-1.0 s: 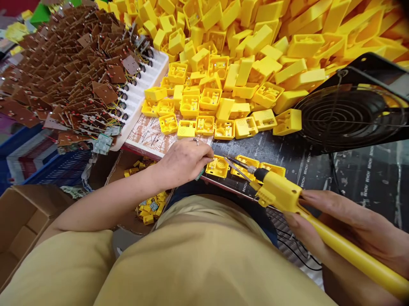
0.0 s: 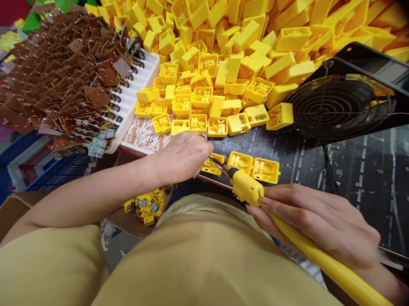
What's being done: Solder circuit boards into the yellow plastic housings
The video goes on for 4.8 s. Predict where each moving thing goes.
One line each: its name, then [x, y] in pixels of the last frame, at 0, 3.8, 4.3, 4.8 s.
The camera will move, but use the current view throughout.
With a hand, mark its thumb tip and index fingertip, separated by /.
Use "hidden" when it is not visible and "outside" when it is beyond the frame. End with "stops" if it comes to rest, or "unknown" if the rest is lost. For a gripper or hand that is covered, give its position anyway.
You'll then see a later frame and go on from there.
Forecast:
yellow soldering gun: [265, 208] hidden hidden [315, 173]
left hand: [201, 152]/[199, 157] [201, 159]/[205, 162] [114, 99]/[116, 97] [184, 111]/[189, 112]

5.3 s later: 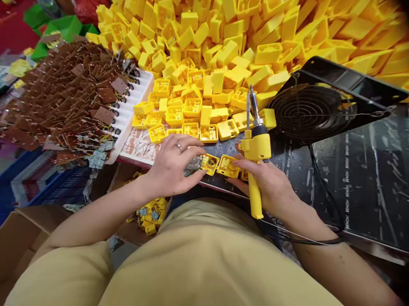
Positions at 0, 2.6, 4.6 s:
yellow soldering gun: [256, 157] [299, 207] [272, 165]
yellow plastic housing: [210, 164] hidden [199, 164]
small wired circuit board: [194, 165] hidden [178, 169]
left hand: [203, 171]/[204, 158] [215, 160]/[212, 163] [115, 115]/[107, 114]
right hand: [231, 176]/[232, 164] [286, 213]/[302, 189] [237, 183]/[243, 157]

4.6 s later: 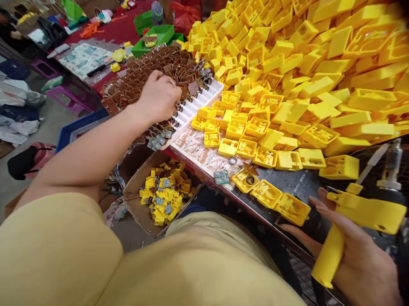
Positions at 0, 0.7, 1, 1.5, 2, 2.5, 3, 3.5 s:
yellow soldering gun: [351, 217] [401, 249] outside outside outside [398, 304] outside outside
small wired circuit board: hidden [265, 190] [256, 190] [266, 191] hidden hidden hidden [264, 191]
left hand: [188, 109]/[179, 107] [261, 197]/[266, 192] [283, 182]/[262, 170] [281, 180]/[275, 182] [280, 194]/[274, 197] [278, 195]/[271, 198] [280, 197]/[273, 197] [288, 183]/[282, 185]
right hand: [286, 216]/[312, 194] [310, 232]/[355, 227] [350, 242]/[367, 252] [393, 296]/outside outside [379, 299]/outside outside [399, 292]/outside

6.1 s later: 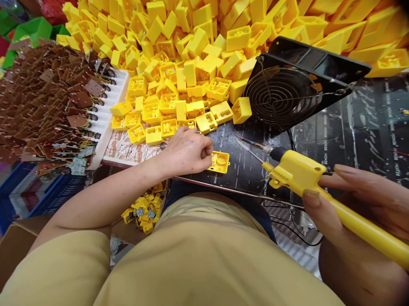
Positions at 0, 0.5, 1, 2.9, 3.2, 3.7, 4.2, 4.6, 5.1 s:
yellow soldering gun: hidden hidden [288, 204] [299, 194] [298, 193] [262, 152] [238, 124] [214, 111] [211, 102]
yellow plastic housing: [169, 128] [169, 128] [169, 128] [169, 128] [169, 128] [169, 128] [169, 128] [168, 128] [165, 135]
yellow plastic housing: [187, 125] [187, 125] [187, 125] [187, 125] [187, 125] [187, 125] [187, 125] [192, 147] [199, 157]
yellow plastic housing: [206, 122] [206, 122] [206, 122] [206, 122] [206, 122] [206, 122] [206, 122] [199, 119] [198, 117]
left hand: [207, 156]/[205, 158] [206, 154]/[202, 152] [208, 153]/[206, 157] [208, 152]/[206, 154] [207, 152]/[205, 154] [202, 171]/[207, 151] [138, 180]/[146, 169] [198, 156]/[195, 134] [206, 169]/[200, 143]

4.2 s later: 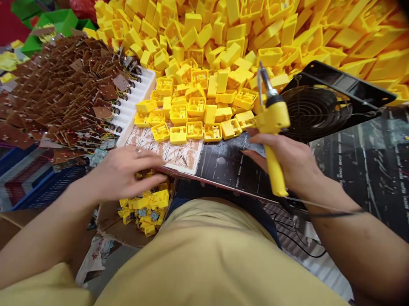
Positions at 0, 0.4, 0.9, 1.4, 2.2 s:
yellow soldering gun: [272, 132] [246, 118] [243, 109] [295, 165] [295, 162]
yellow plastic housing: [194, 130] [193, 129] [190, 136] [196, 155] hidden
yellow plastic housing: [213, 132] [217, 150] [224, 160] [221, 160] [225, 162]
yellow plastic housing: [231, 128] [227, 123] [226, 122] [246, 159] [267, 171]
left hand: [168, 176]/[173, 167] [222, 159]/[219, 138] [232, 172]/[225, 147] [194, 161]/[204, 147] [221, 170]/[222, 151]
right hand: [248, 151]/[248, 142] [236, 135]/[230, 131] [227, 129]/[224, 119] [261, 178]/[264, 166] [258, 182]/[273, 164]

